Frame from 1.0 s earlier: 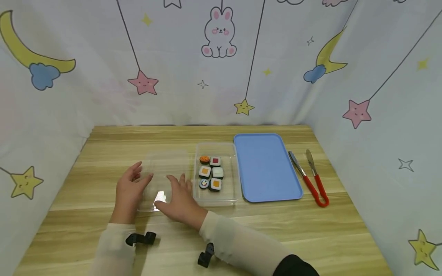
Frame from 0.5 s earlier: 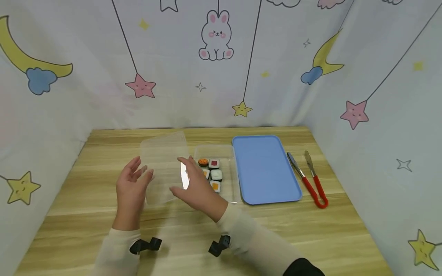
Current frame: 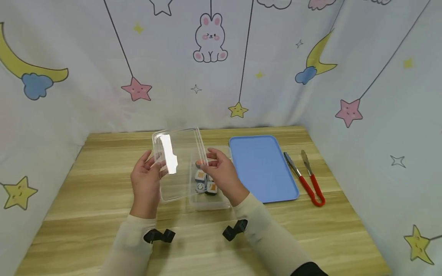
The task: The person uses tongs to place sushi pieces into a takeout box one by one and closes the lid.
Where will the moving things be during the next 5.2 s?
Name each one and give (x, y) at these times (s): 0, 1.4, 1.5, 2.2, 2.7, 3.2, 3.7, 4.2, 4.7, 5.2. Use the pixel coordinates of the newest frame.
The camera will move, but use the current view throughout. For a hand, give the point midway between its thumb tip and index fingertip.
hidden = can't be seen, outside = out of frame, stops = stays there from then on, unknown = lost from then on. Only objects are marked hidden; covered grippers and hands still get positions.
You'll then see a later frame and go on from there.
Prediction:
clear plastic lid: (180, 164) (204, 158) (203, 157) (205, 152) (206, 146) (207, 152) (208, 161) (211, 163) (214, 168) (213, 174)
left hand: (155, 156) (177, 149) (178, 150) (179, 151) (181, 152) (182, 155) (186, 158) (187, 162) (190, 168) (190, 171)
right hand: (200, 157) (220, 155) (221, 155) (222, 151) (224, 151) (227, 152) (228, 153) (228, 156) (229, 161) (231, 163)

